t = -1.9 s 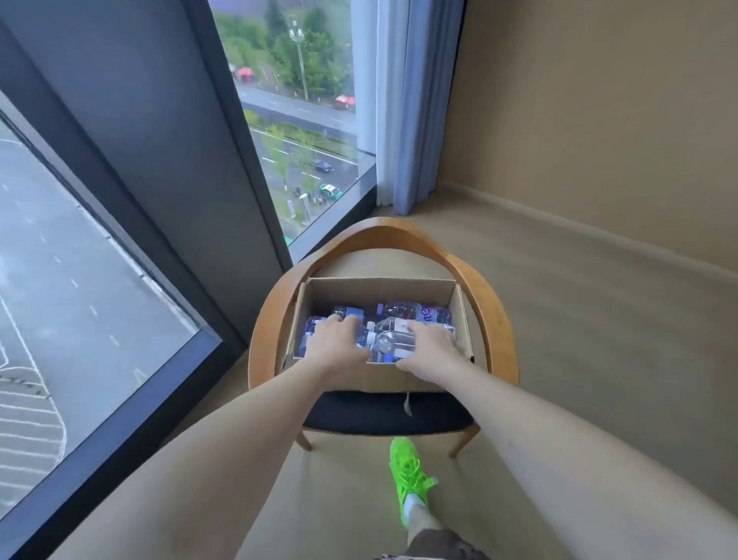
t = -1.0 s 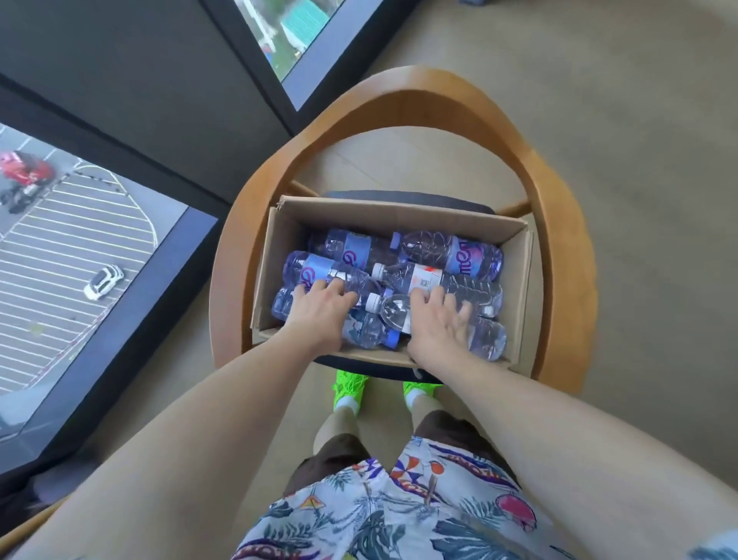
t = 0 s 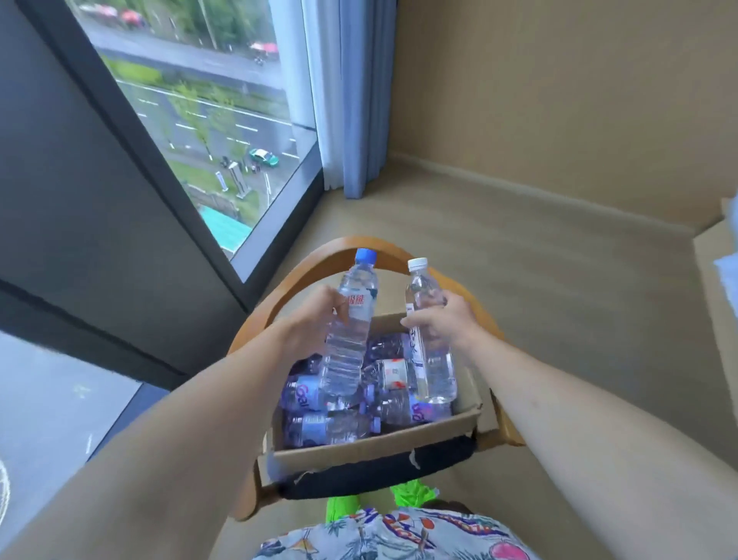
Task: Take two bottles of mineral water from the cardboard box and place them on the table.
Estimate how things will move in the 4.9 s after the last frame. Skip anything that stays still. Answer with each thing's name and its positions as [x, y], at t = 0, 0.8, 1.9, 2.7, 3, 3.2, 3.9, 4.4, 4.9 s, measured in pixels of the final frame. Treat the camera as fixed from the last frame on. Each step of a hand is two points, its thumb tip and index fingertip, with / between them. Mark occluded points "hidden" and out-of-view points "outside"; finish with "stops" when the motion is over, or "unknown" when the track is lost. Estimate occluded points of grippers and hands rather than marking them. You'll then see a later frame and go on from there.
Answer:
clear water bottle with blue cap: [351, 324] outside hidden hidden hidden hidden hidden hidden hidden
white-capped water bottle with white and navy label: [429, 334] outside hidden hidden hidden hidden hidden hidden hidden
left hand: [345, 319]/[355, 318] outside unknown
right hand: [401, 324]/[421, 306] outside unknown

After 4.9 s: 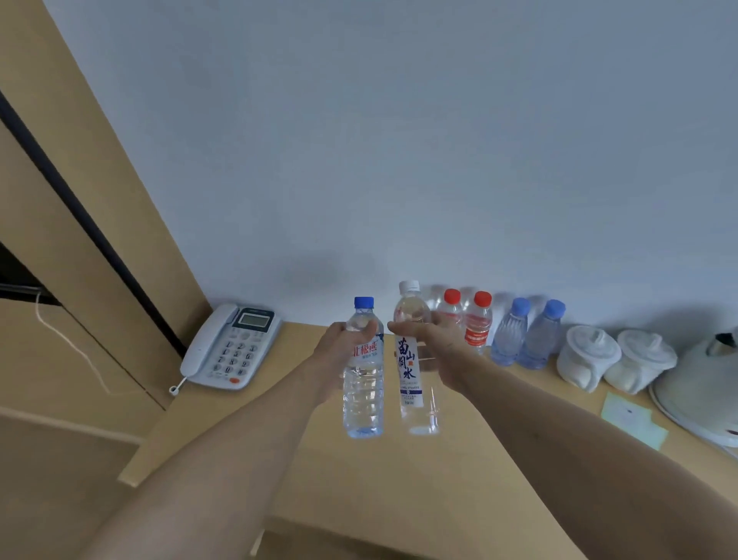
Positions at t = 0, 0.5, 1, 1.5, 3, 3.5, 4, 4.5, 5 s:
clear water bottle with blue cap: [363, 369] [367, 319] [382, 305] [386, 303] [378, 314] hidden hidden hidden hidden
white-capped water bottle with white and navy label: [415, 359] [399, 314] [406, 301] [409, 298] [408, 317] hidden hidden hidden hidden
left hand: [381, 323]/[371, 331] [380, 317]/[372, 303] [391, 311]/[385, 295] [395, 309]/[384, 296] outside unknown
right hand: [388, 329]/[403, 323] [390, 325]/[404, 304] [420, 310]/[420, 284] [422, 304]/[424, 277] outside unknown

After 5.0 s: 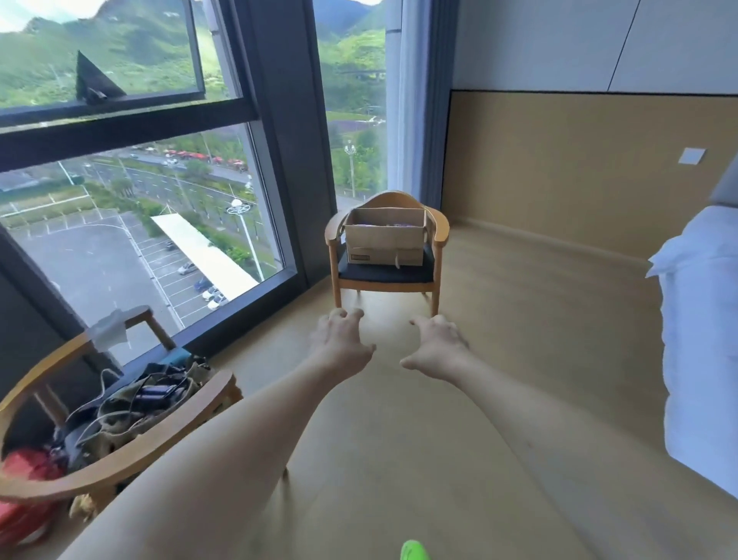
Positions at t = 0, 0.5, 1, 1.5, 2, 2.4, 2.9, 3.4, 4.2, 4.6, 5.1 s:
purple Ganten water bottle: hidden [366, 230] [366, 230] [366, 230] [366, 230] [366, 230] [366, 230] [366, 226] [362, 174] [361, 147] [338, 136]
white-capped water bottle with red and white label: hidden [402, 230] [402, 230] [402, 230] [402, 230] [402, 230] [402, 230] [401, 228] [381, 181] [377, 148] [358, 136]
left hand: [374, 343]/[359, 312] [390, 248]/[382, 233] [375, 199]/[371, 190] [369, 194]/[367, 187] [374, 205]/[370, 202] [372, 224]/[372, 222] [368, 233]/[374, 232] [365, 227]/[374, 228] [366, 169]/[366, 174] [364, 137]/[363, 149] [346, 123]/[342, 135]
right hand: [396, 361]/[409, 321] [403, 254]/[411, 235] [386, 207]/[394, 194] [381, 199]/[389, 193] [388, 211]/[394, 209] [394, 227]/[395, 224] [395, 237]/[395, 232] [397, 231]/[396, 224] [377, 179]/[381, 177] [376, 138]/[375, 146] [349, 125]/[347, 133]

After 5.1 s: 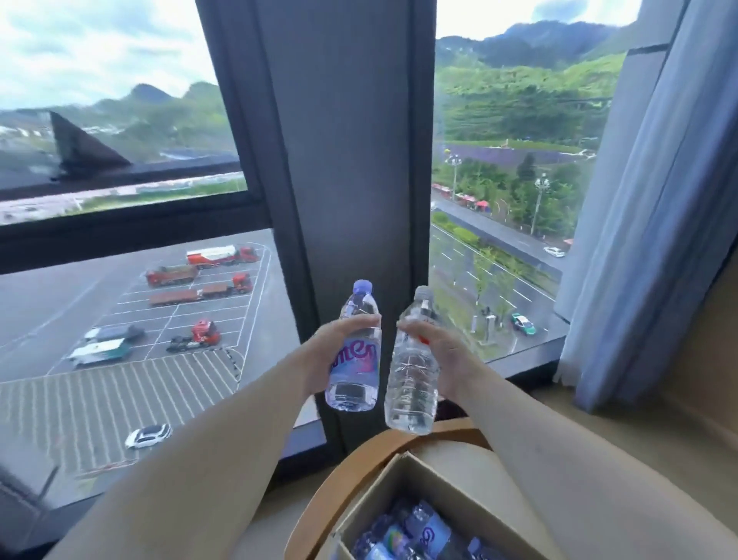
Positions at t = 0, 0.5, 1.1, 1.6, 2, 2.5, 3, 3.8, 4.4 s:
purple Ganten water bottle: [356, 349] [50, 477] hidden hidden hidden hidden hidden hidden hidden
white-capped water bottle with red and white label: [415, 363] [163, 447] hidden hidden hidden hidden hidden hidden hidden
left hand: [384, 326]/[376, 341] [77, 424]/[93, 428] unknown
right hand: [392, 330]/[397, 331] [107, 422]/[130, 403] unknown

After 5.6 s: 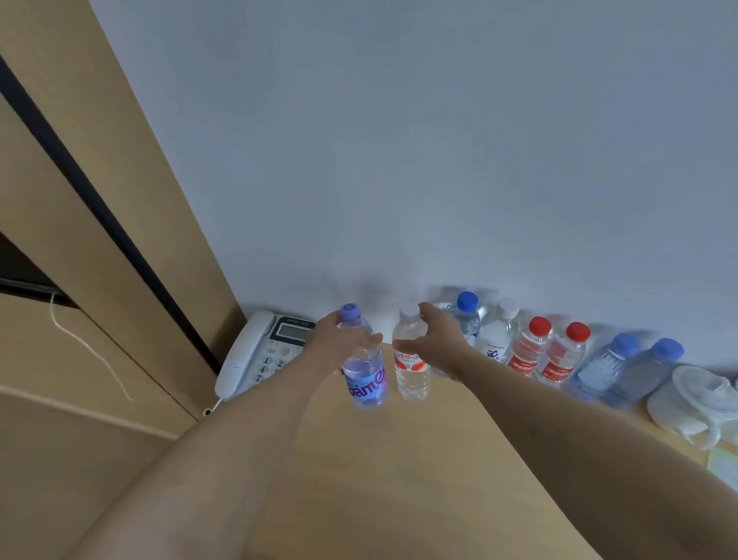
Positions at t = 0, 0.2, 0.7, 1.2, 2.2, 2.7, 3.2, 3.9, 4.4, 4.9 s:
purple Ganten water bottle: [361, 358] [365, 348] [384, 338] [385, 329] [374, 338] [374, 338] hidden hidden hidden hidden
white-capped water bottle with red and white label: [412, 352] [409, 341] [414, 326] [413, 320] [412, 335] [412, 335] hidden hidden hidden hidden
left hand: [380, 334]/[368, 329] [384, 330]/[371, 327] [399, 322]/[380, 316] [397, 312]/[379, 310] [417, 302]/[419, 274] [670, 535]/[686, 469] unknown
right hand: [395, 344]/[411, 321] [396, 339]/[409, 310] [412, 327]/[426, 296] [414, 323]/[429, 291] [434, 319]/[459, 288] outside unknown

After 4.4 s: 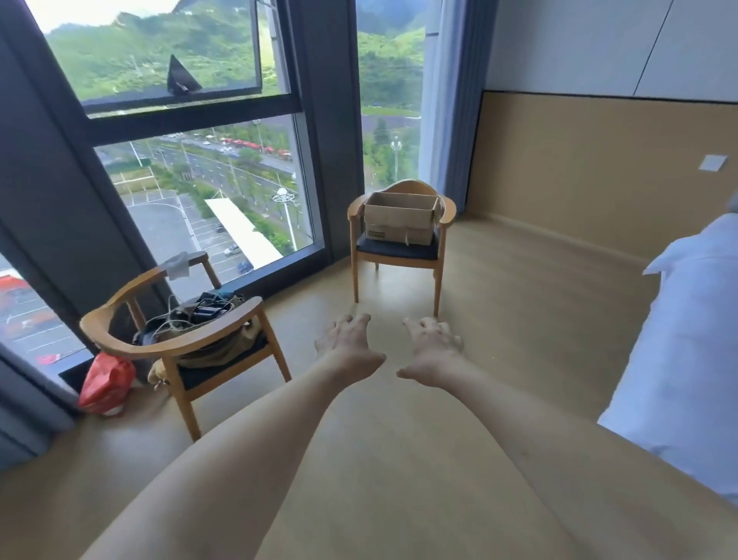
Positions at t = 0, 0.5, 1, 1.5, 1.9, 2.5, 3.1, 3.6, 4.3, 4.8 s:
purple Ganten water bottle: hidden hidden [390, 213] [390, 213] [390, 213] [390, 213] [390, 213] [390, 213] [393, 215] [387, 197]
purple Ganten water bottle: hidden hidden [418, 214] [418, 214] [418, 214] [418, 214] [418, 214] [418, 214] [419, 214] [404, 197]
left hand: [381, 354]/[367, 314] [383, 265]/[374, 242] [392, 210]/[387, 197] [380, 186]/[378, 179] [379, 184]/[378, 178] [387, 179]/[386, 178] [392, 207]/[393, 206] [391, 216]/[395, 215] [394, 218]/[398, 216] [389, 199]/[385, 199]
right hand: [393, 369]/[405, 320] [390, 272]/[399, 249] [397, 220]/[404, 206] [386, 193]/[394, 183] [387, 189]/[395, 183] [402, 187]/[408, 186] [410, 209]/[414, 207] [416, 217]/[417, 214] [415, 217]/[416, 213] [399, 199]/[405, 197]

